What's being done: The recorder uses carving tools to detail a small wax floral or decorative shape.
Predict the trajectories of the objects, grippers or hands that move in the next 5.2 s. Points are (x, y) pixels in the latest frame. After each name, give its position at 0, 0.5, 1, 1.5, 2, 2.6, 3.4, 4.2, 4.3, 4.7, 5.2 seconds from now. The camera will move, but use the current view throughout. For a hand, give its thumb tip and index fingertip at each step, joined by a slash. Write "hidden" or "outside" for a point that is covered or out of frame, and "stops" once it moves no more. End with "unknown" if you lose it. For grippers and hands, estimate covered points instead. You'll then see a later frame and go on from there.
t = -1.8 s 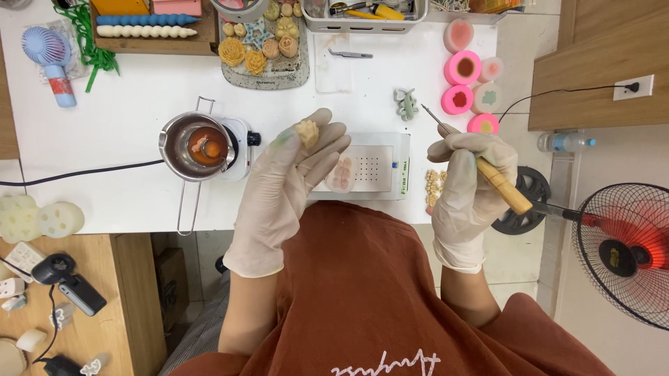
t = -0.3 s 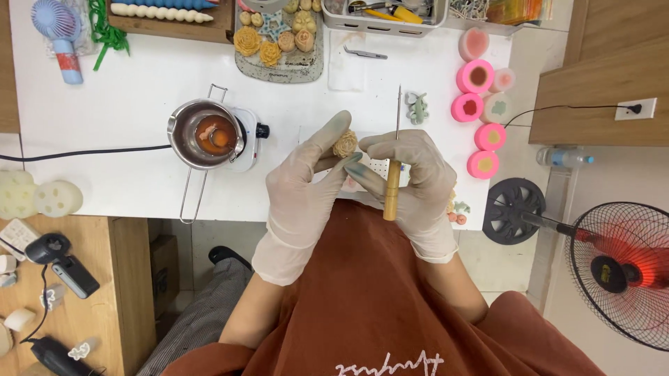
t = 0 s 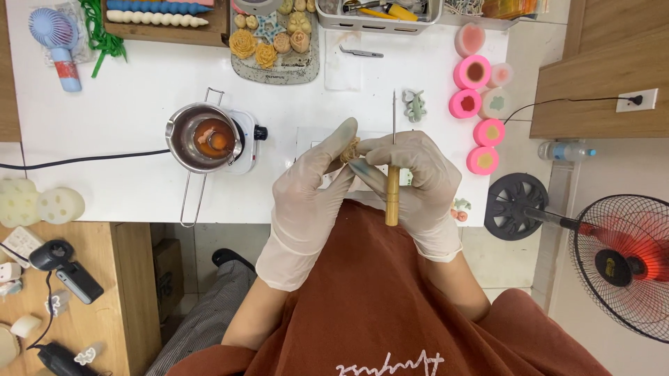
small beige wax rose: (349, 150) (350, 153) (305, 97) (294, 56) (294, 56) (287, 61) stops
wooden-handled carving needle: (393, 174) (394, 174) (457, 138) (470, 125) (461, 121) (537, 105) (431, 142) (444, 147) stops
left hand: (354, 168)/(347, 126) (360, 169)/(350, 129) (317, 108)/(304, 78) (299, 66)/(287, 47) (300, 64)/(281, 53) (284, 54)/(261, 33) (333, 240)/(338, 208) (539, 218)/(485, 211) (421, 251)/(392, 241) (307, 250)/(289, 267) (374, 246)/(353, 245)
right hand: (353, 162)/(378, 156) (359, 162)/(380, 160) (419, 131)/(442, 123) (443, 132)/(460, 123) (444, 131)/(462, 123) (528, 94)/(538, 104) (427, 144)/(424, 129) (477, 145)/(467, 125) (487, 149)/(488, 126) (518, 160)/(526, 149) (497, 184)/(503, 173)

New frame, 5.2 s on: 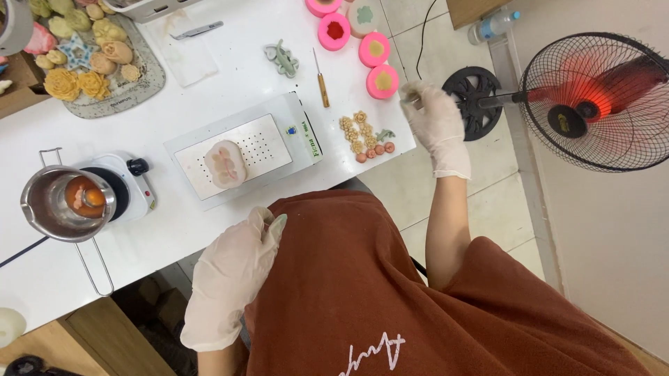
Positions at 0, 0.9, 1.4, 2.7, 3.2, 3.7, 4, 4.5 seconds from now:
wooden-handled carving needle: (321, 81) (321, 83) (322, 84) (513, 101) (495, 77) (415, 84) (356, 176) (338, 173)
beige many-petalled wax flower: (358, 147) hidden hidden (342, 142) (344, 135) (248, 123) (241, 147) (255, 164)
left hand: (281, 221)/(265, 228) (243, 238)/(230, 246) (256, 224)/(237, 232) (344, 149)/(351, 137) (353, 148)/(342, 124) (272, 136)/(247, 99) (262, 158)/(240, 126) (276, 175)/(260, 144)
right hand: (409, 101)/(411, 87) (325, 78)/(329, 68) (342, 67)/(342, 63) (484, 116)/(465, 115) (466, 96)/(434, 77) (427, 60)/(399, 50) (346, 179)/(353, 163) (326, 167)/(333, 163)

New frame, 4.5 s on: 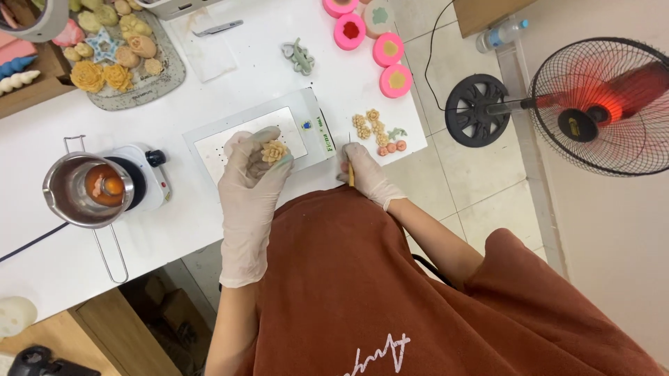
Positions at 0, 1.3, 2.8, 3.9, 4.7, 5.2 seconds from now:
wooden-handled carving needle: (350, 167) (380, 151) (313, 57) (342, 96) (345, 75) (268, 92)
beige many-petalled wax flower: (274, 151) (276, 150) (204, 155) (234, 151) stops
grey-green wax figure: (298, 56) (298, 56) (310, 56) (342, 84) (358, 86) (358, 86)
left hand: (294, 163)/(279, 132) (296, 160)/(281, 132) (219, 162)/(199, 140) (249, 160)/(229, 135) (237, 174)/(212, 139) (217, 168)/(189, 134)
right hand: (337, 164)/(344, 161) (369, 153)/(376, 140) (305, 72)/(318, 45) (328, 101)/(342, 85) (348, 79)/(348, 67) (274, 97)/(281, 89)

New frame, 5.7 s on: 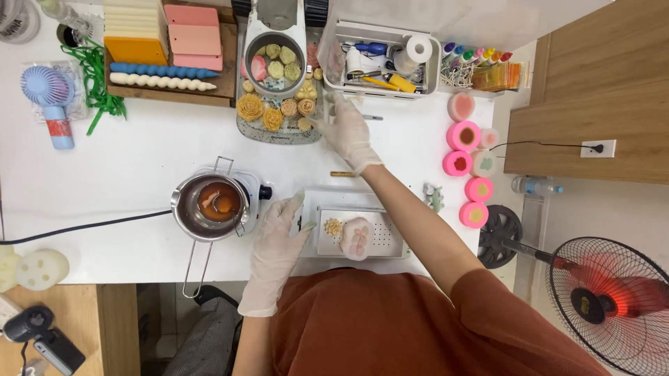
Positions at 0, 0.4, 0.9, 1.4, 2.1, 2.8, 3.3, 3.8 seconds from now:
peach wax rose: (306, 107) (304, 104) (342, 104) (386, 109) (389, 108) (392, 102) (374, 105) (372, 98)
metal tweezers: (368, 117) (368, 117) (368, 117) (368, 117) (351, 115) (335, 123) stops
left hand: (313, 226)/(301, 192) (309, 218)/(298, 185) (317, 218)/(307, 185) (328, 216)/(320, 185) (346, 171)/(344, 141) (335, 170)/(329, 142) (343, 172)/(326, 147) (317, 203)/(298, 175)
right hand: (312, 120)/(330, 98) (300, 117)/(317, 97) (334, 114)/(347, 94) (381, 111)/(396, 101) (359, 122)/(362, 117) (381, 108)/(409, 101) (366, 109)/(382, 97) (345, 122)/(352, 103)

